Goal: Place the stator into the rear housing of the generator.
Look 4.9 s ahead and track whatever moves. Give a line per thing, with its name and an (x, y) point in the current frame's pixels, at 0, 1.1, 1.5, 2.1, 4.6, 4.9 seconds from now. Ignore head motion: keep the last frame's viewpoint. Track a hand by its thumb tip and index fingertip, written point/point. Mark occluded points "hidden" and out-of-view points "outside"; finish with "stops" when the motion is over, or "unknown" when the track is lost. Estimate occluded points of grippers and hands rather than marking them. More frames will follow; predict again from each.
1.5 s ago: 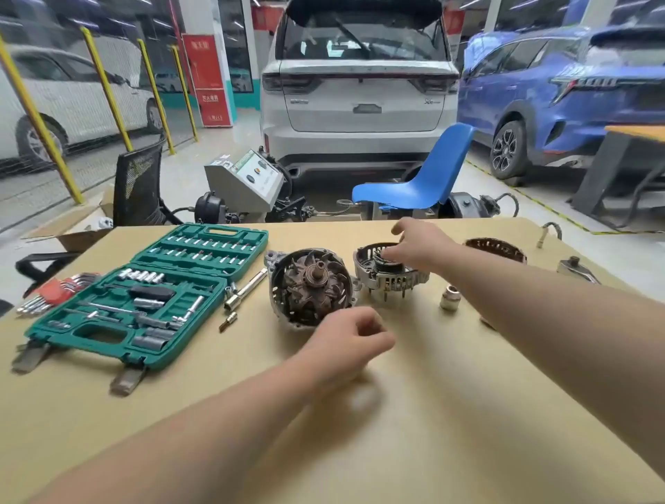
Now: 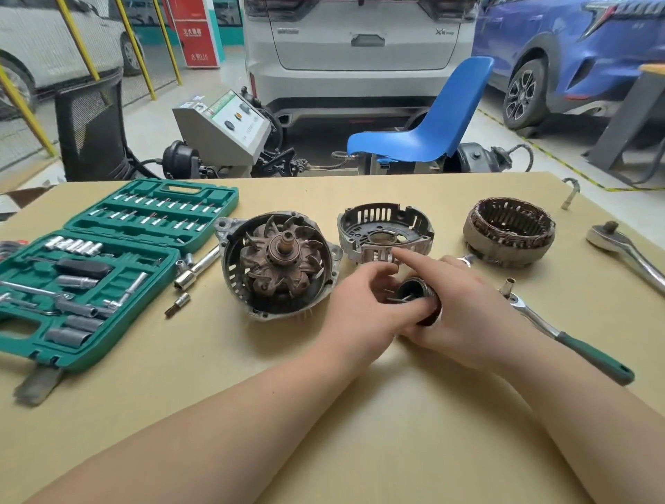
copper-wound stator ring: (509, 231) (509, 231) (509, 231) (509, 231) (338, 287) (332, 286)
black grooved pulley: (418, 299) (449, 272) (459, 283) (439, 300) (445, 294) (445, 294)
bunch of long bolts: (395, 298) (399, 348) (388, 337) (368, 349) stops
left hand: (433, 304)/(397, 268) (436, 349)/(405, 283) (404, 305)/(404, 281) (301, 242)/(302, 221) (307, 357)/(298, 263) (303, 345)/(251, 214)
right hand: (402, 327)/(391, 253) (438, 271)/(429, 259) (441, 264)/(451, 284) (423, 273)/(438, 241) (375, 252)/(287, 282) (378, 248)/(296, 257)

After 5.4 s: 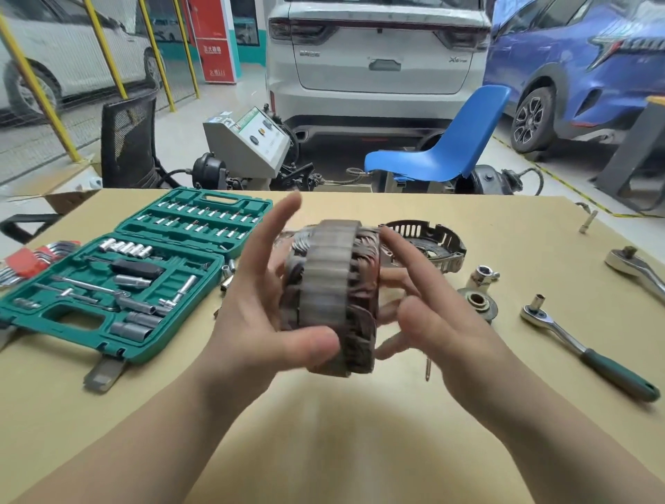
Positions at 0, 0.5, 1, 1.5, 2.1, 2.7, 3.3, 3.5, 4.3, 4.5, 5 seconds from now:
copper-wound stator ring: (332, 296) (316, 273) (361, 285) (364, 287) (340, 277) (388, 247) (331, 256) (328, 258) (324, 263) (322, 266) (320, 267)
rear housing with rotor: (366, 287) (366, 287) (366, 287) (366, 287) (366, 287) (366, 287) (286, 285) (284, 285) (288, 286) (285, 283) (290, 279)
left hand: (354, 332)/(308, 206) (316, 269)/(309, 218) (348, 336)/(317, 217) (351, 335)/(327, 217) (331, 310)/(316, 209) (239, 231)/(261, 221) (271, 242)/(271, 220) stops
right hand: (403, 306)/(384, 225) (304, 355)/(346, 185) (360, 357)/(388, 194) (364, 280)/(374, 198) (344, 279)/(360, 188) (371, 253)/(391, 188) (302, 270)/(306, 213) (299, 275)/(303, 219) (296, 282)/(301, 223) (295, 286)/(299, 227) (292, 298)/(296, 229)

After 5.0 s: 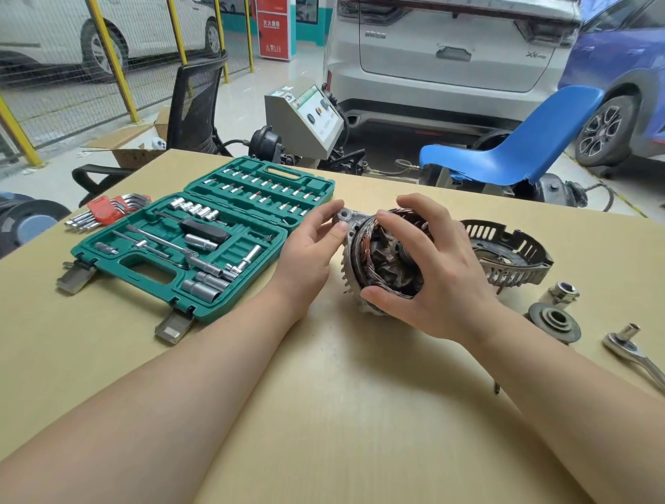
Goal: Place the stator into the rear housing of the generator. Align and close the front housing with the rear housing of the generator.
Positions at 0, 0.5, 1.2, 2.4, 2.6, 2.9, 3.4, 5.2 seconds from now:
copper-wound stator ring: (393, 257) (399, 261) (390, 260) (388, 264) (383, 265) (380, 267) (374, 263) hidden
rear housing with rotor: (380, 265) (393, 268) (392, 267) (407, 269) (404, 268) (414, 268) (420, 246) hidden
left hand: (340, 224)/(342, 203) (342, 224)/(341, 203) (337, 225)/(343, 205) (362, 227)/(381, 234) (354, 229)/(374, 236) (358, 221)/(363, 222) (391, 211)/(361, 187) unknown
right hand: (367, 284)/(383, 213) (397, 305)/(406, 194) (381, 305)/(420, 195) (443, 260)/(425, 265) (437, 265)/(422, 261) (437, 275)/(434, 248) (444, 267)/(427, 249) unknown

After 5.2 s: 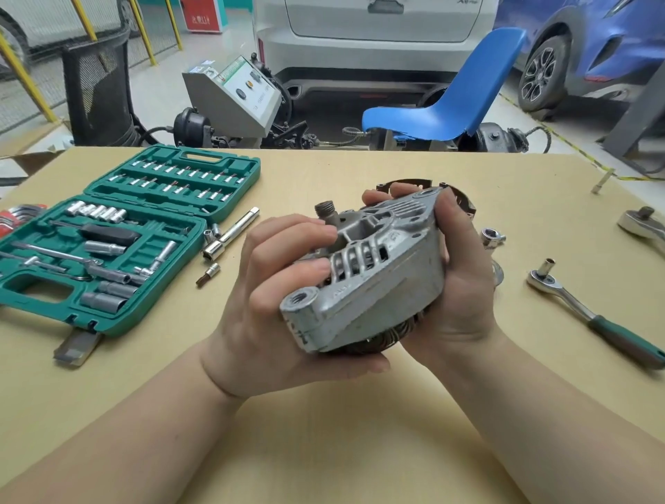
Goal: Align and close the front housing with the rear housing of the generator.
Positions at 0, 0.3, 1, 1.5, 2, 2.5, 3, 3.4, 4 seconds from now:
copper-wound stator ring: hidden (350, 298) (310, 254) (309, 263) (309, 265) (300, 272) stops
rear housing with rotor: hidden (336, 259) (309, 256) (308, 266) (308, 268) (301, 274) stops
slotted front housing with studs: (442, 197) (442, 197) (442, 197) (442, 197) (442, 197) (442, 197) (422, 212) (429, 203) (403, 175)

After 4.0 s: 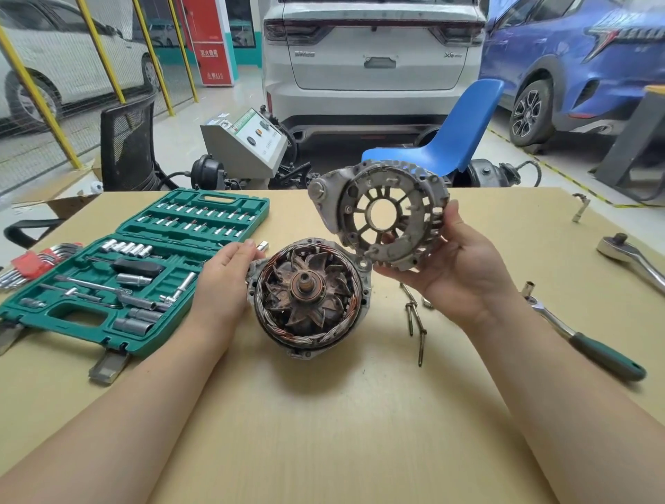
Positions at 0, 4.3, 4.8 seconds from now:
rear housing with rotor: (309, 298) (300, 335) (300, 335)
slotted front housing with studs: (387, 213) (333, 179) (301, 238)
left hand: (248, 242)/(263, 265) (213, 185)/(215, 205) (200, 192)/(213, 219)
right hand: (442, 204)/(401, 208) (418, 212)/(374, 259) (372, 255)/(368, 300)

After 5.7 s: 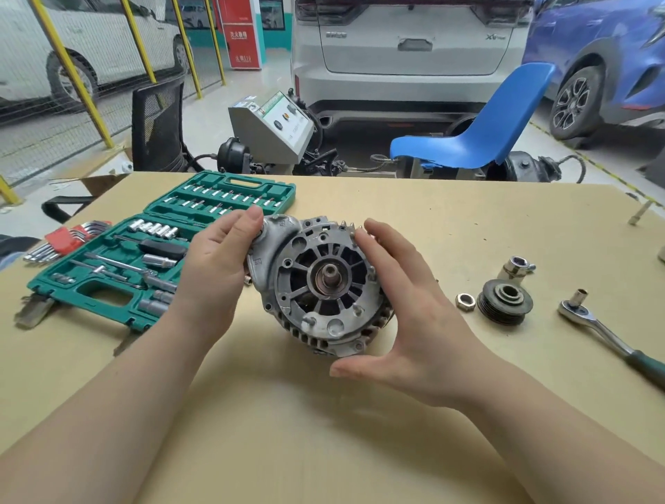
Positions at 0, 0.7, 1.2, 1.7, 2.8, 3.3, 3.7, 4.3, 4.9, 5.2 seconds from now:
rear housing with rotor: (322, 338) (309, 330) (310, 311) (317, 293) (317, 291) (319, 290) (315, 288) (318, 288) (321, 289) (323, 290)
slotted front housing with studs: (327, 283) (327, 284) (357, 280) (372, 268) stops
left hand: (257, 207)/(274, 234) (268, 212)/(284, 234) (239, 223)/(293, 227) (321, 302)/(318, 240) (323, 303)/(317, 238) (323, 302)/(317, 240) (321, 301)/(320, 241) (322, 299)/(323, 240) (322, 305)/(321, 234) (328, 312)/(318, 232)
right hand: (332, 369)/(358, 230) (327, 369)/(361, 233) (384, 347)/(380, 232) (388, 320)/(421, 194) (349, 314)/(384, 232) (372, 322)/(383, 228) (357, 318)/(385, 233) (356, 338)/(383, 231) (362, 338)/(402, 219) (391, 334)/(392, 214)

